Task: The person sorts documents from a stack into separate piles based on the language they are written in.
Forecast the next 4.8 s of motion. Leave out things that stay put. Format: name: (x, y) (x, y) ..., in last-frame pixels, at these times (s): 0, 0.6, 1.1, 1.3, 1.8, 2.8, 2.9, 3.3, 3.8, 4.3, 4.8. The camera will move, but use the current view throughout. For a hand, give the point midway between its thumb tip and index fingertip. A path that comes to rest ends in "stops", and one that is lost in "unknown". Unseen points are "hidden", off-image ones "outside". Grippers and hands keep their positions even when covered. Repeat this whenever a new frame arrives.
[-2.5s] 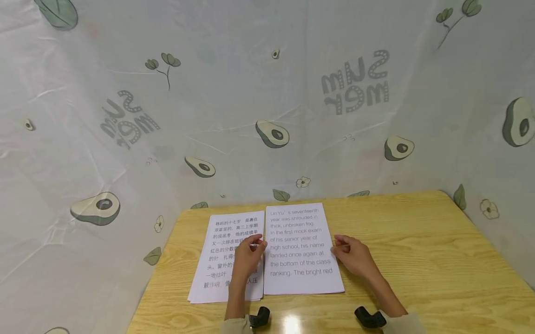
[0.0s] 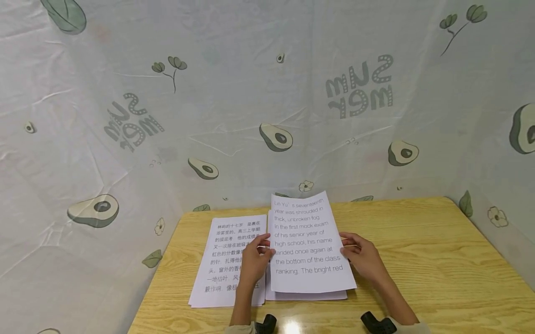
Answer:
white sheet with English text: (308, 242) (327, 242) (351, 245) (360, 245) (376, 247) (382, 250) stops
left hand: (278, 243) (296, 241) (319, 243) (328, 243) (342, 243) (348, 246) (349, 246) (342, 242) (306, 241) (273, 242) (272, 243)
right hand: (346, 241) (364, 240) (389, 242) (399, 244) (415, 245) (421, 248) (421, 248) (425, 244) (391, 243) (353, 244) (342, 246)

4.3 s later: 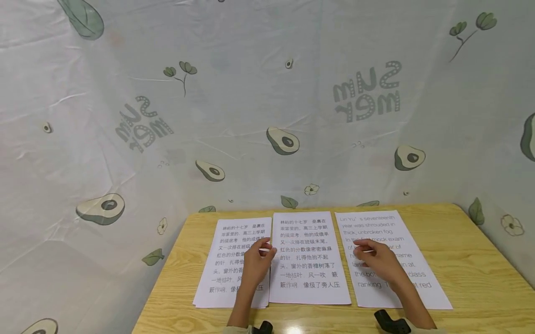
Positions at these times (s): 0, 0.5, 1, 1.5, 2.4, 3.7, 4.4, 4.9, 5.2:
white sheet with Chinese text: (307, 256) (307, 256) (307, 256) (307, 256) (308, 255) (279, 251) (256, 258) (242, 259) (238, 259)
left hand: (278, 244) (277, 245) (279, 250) (281, 252) (287, 251) (251, 250) (230, 255) (216, 257) (212, 258)
right hand: (359, 247) (347, 250) (346, 254) (344, 256) (339, 253) (314, 252) (290, 257) (276, 259) (271, 259)

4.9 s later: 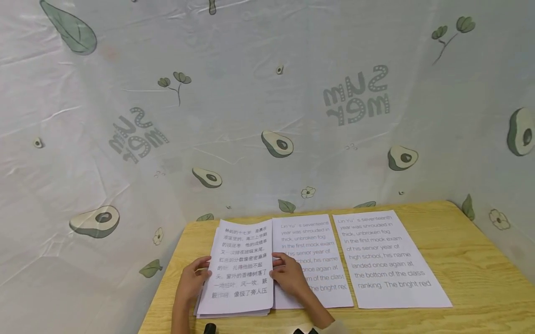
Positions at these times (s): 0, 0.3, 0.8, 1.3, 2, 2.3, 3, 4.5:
left hand: (215, 264) (210, 266) (210, 268) (209, 267) (219, 259) (240, 255) (275, 250) (281, 256)
right hand: (276, 264) (271, 263) (270, 266) (271, 264) (289, 258) (307, 255) (341, 251) (344, 258)

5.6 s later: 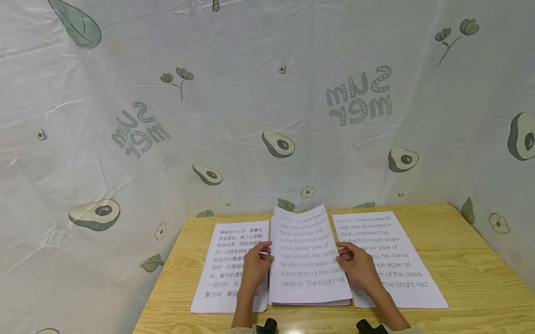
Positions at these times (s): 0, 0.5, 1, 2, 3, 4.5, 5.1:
white sheet with English text: (307, 254) (305, 251) (306, 248) (306, 258) (329, 253) (388, 260) (387, 259)
left hand: (278, 251) (276, 248) (276, 247) (278, 257) (298, 251) (352, 253) (353, 252)
right hand: (341, 252) (342, 249) (343, 248) (339, 253) (364, 246) (426, 257) (427, 256)

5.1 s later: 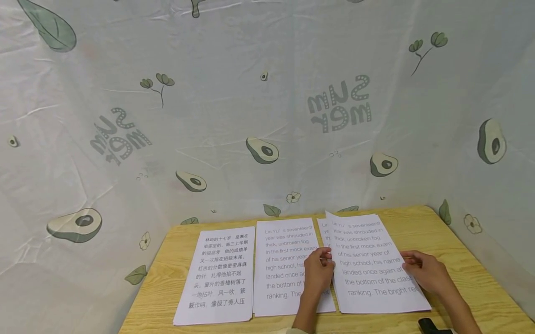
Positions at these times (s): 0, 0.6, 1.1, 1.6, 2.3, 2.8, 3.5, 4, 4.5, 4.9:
white sheet with English text: (370, 262) (350, 265) stops
left hand: (337, 255) (309, 255) (274, 258) (259, 256) (261, 261) (263, 262) (264, 260) stops
right hand: (407, 257) (380, 251) (337, 253) (323, 255) (325, 259) (324, 261) (322, 257) (322, 257) (325, 254) (327, 252)

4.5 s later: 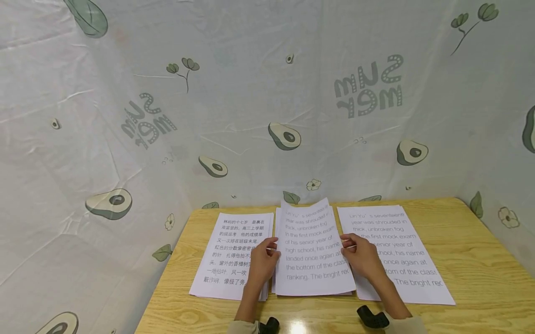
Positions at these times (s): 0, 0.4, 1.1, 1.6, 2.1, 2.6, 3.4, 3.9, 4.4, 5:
white sheet with English text: (312, 247) (312, 244) (317, 240) (336, 243) (356, 245) (379, 250) (395, 253) stops
left hand: (284, 246) (284, 244) (286, 243) (304, 244) (322, 244) (345, 246) (360, 247) (360, 248) (351, 243) (324, 244)
right hand: (346, 244) (348, 241) (355, 239) (374, 242) (396, 245) (421, 248) (437, 248) (434, 250) (439, 246) (401, 246)

